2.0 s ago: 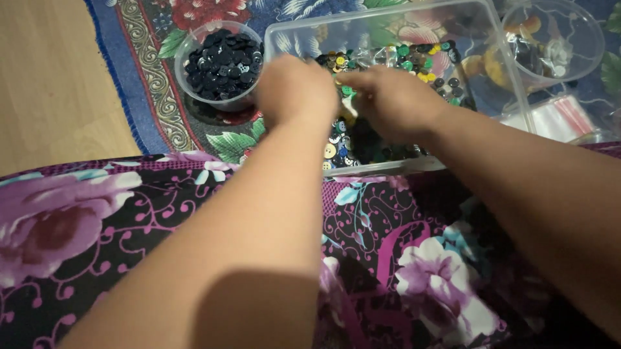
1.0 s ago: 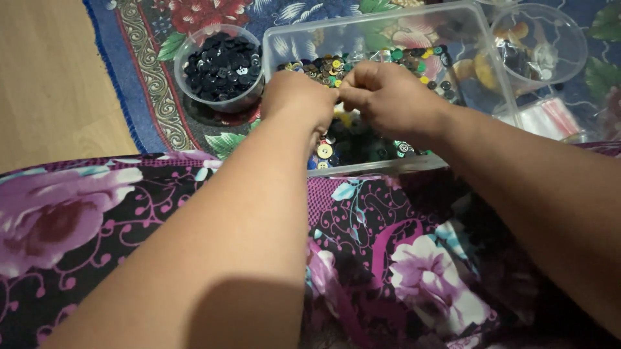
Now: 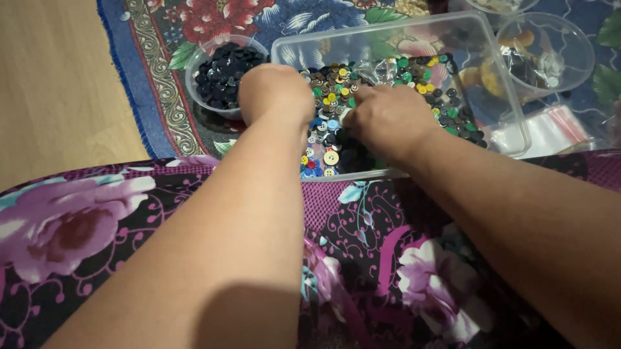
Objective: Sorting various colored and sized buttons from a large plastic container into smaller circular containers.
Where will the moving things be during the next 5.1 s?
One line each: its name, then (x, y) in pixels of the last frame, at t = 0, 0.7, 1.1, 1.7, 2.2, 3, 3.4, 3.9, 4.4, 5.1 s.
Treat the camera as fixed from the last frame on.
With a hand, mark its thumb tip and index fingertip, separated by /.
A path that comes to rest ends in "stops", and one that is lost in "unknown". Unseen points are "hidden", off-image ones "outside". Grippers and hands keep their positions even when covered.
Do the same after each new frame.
left hand: (285, 93)/(285, 105) (347, 142)/(340, 145) (323, 130)/(321, 132) (266, 80)/(276, 90) (314, 98)/(313, 107) (306, 88)/(301, 95) (307, 105)/(305, 114) (337, 171)/(309, 116) (337, 162)/(305, 109) (333, 132)/(335, 139)
right hand: (353, 122)/(360, 130) (358, 136)/(367, 135) (349, 94)/(346, 106) (349, 131)/(334, 122) (341, 123)/(348, 123) (363, 100)/(342, 83) (363, 140)/(350, 119) (364, 117)/(337, 107) (351, 122)/(343, 119) (365, 120)/(373, 121)

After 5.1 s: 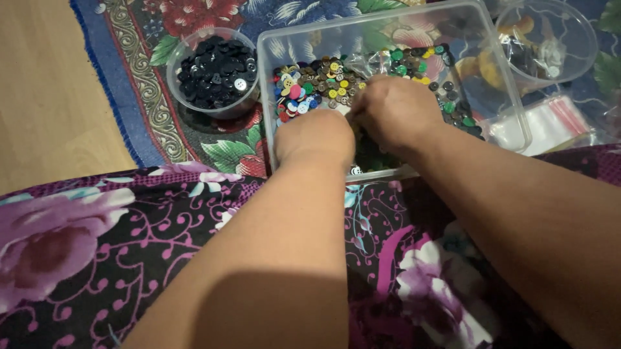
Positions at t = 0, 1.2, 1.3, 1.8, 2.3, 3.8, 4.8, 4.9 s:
left hand: (325, 130)/(327, 137) (340, 103)/(348, 107) (335, 100)/(343, 105) (245, 66)/(253, 65) (255, 80)/(263, 70) (214, 67)/(228, 67) (315, 115)/(316, 121) (320, 124)/(322, 131)
right hand: (358, 116)/(367, 118) (355, 85)/(352, 95) (357, 78)/(351, 89) (351, 123)/(329, 115) (354, 132)/(356, 129) (336, 124)/(330, 126) (361, 115)/(353, 107) (361, 122)/(357, 110)

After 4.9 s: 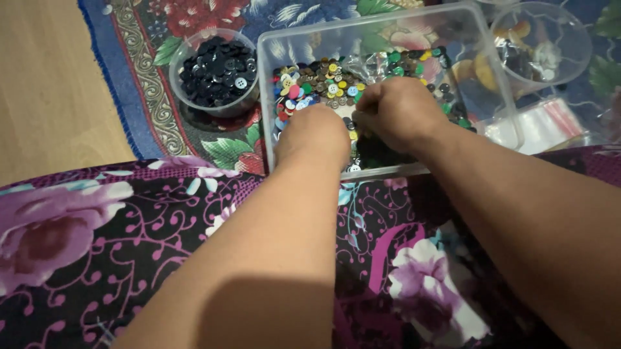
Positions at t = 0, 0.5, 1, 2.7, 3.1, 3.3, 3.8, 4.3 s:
left hand: (322, 126)/(324, 133) (324, 127)/(328, 134) (322, 130)/(325, 137) (270, 90)/(280, 77) (283, 71)/(287, 58) (336, 111)/(344, 110) (333, 122)/(335, 125) (360, 124)/(362, 119)
right hand: (363, 125)/(358, 113) (352, 130)/(352, 121) (347, 117)/(359, 122) (408, 121)/(402, 110) (431, 125)/(420, 121) (436, 119)/(423, 117) (398, 109)/(395, 101) (392, 110)/(393, 107)

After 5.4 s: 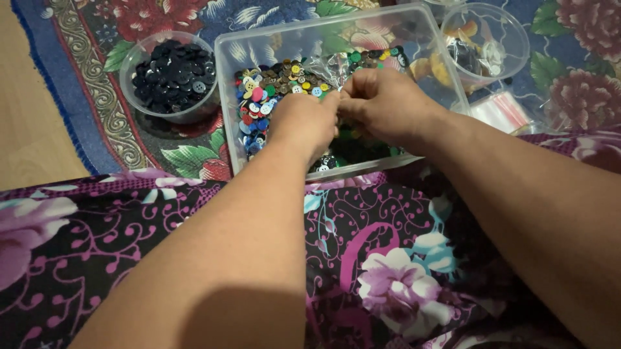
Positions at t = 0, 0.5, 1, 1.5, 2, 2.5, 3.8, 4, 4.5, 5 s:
left hand: (338, 103)/(336, 128) (328, 94)/(328, 104) (157, 64)/(201, 65) (314, 100)/(323, 108) (318, 117)/(319, 130) (322, 119)/(319, 127) (328, 122)/(320, 126) (327, 121)/(324, 126) (322, 109)/(327, 113) (316, 87)/(328, 86)
right hand: (338, 103)/(341, 111) (337, 94)/(339, 104) (363, 124)/(355, 104) (333, 115)/(338, 114) (334, 107)/(333, 110) (336, 115)/(333, 112) (344, 112)/(333, 109) (342, 111)/(333, 107) (340, 95)/(339, 103) (351, 71)/(337, 76)

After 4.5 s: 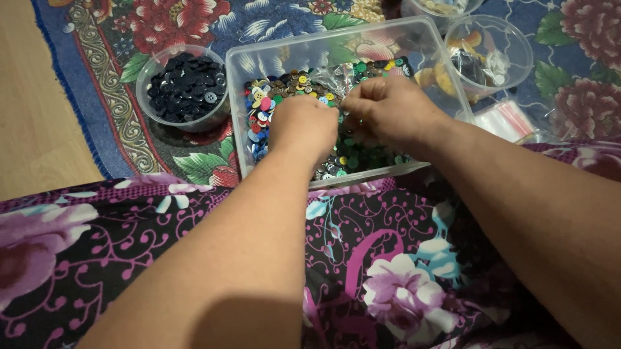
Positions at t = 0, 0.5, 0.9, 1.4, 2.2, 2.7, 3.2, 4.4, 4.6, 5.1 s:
small dark button: hidden hidden hidden hidden hidden (338, 113) (332, 97) hidden hidden hidden
left hand: (329, 117)/(333, 121) (323, 96)/(335, 95) (327, 102)/(334, 107) (332, 112)/(330, 112) (327, 113)/(333, 114) (331, 116)/(334, 115) (321, 101)/(321, 86) (168, 73)/(175, 62) (219, 62)/(224, 53) (324, 119)/(335, 127)
right hand: (346, 104)/(345, 111) (357, 81)/(343, 86) (353, 96)/(352, 98) (345, 110)/(343, 113) (342, 113)/(346, 116) (342, 115)/(342, 114) (343, 105)/(338, 98) (390, 99)/(389, 89) (381, 107)/(376, 95) (364, 110)/(351, 95)

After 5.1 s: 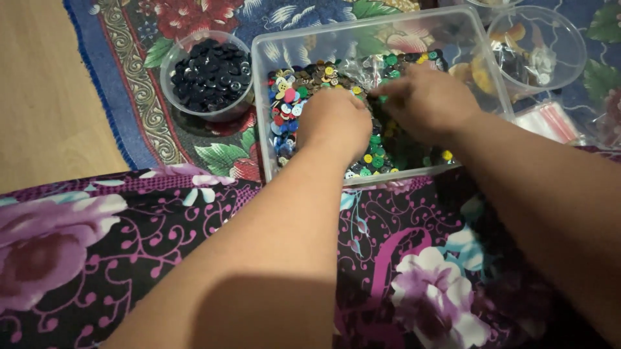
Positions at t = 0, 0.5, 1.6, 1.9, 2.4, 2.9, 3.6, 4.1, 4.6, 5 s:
left hand: (352, 116)/(362, 124) (359, 125)/(349, 135) (234, 45)/(265, 62) (314, 90)/(325, 95) (349, 128)/(346, 129) (353, 131)/(352, 133) (351, 102)/(359, 92) (360, 103)/(368, 92) (369, 100)/(373, 92) (371, 97)/(371, 93)
right hand: (393, 107)/(379, 91) (392, 100)/(395, 107) (389, 125)/(379, 108) (400, 120)/(389, 114) (434, 115)/(423, 98) (418, 103)/(412, 94) (418, 116)/(420, 106) (402, 122)/(408, 121) (388, 92)/(386, 97) (387, 101)/(381, 93)

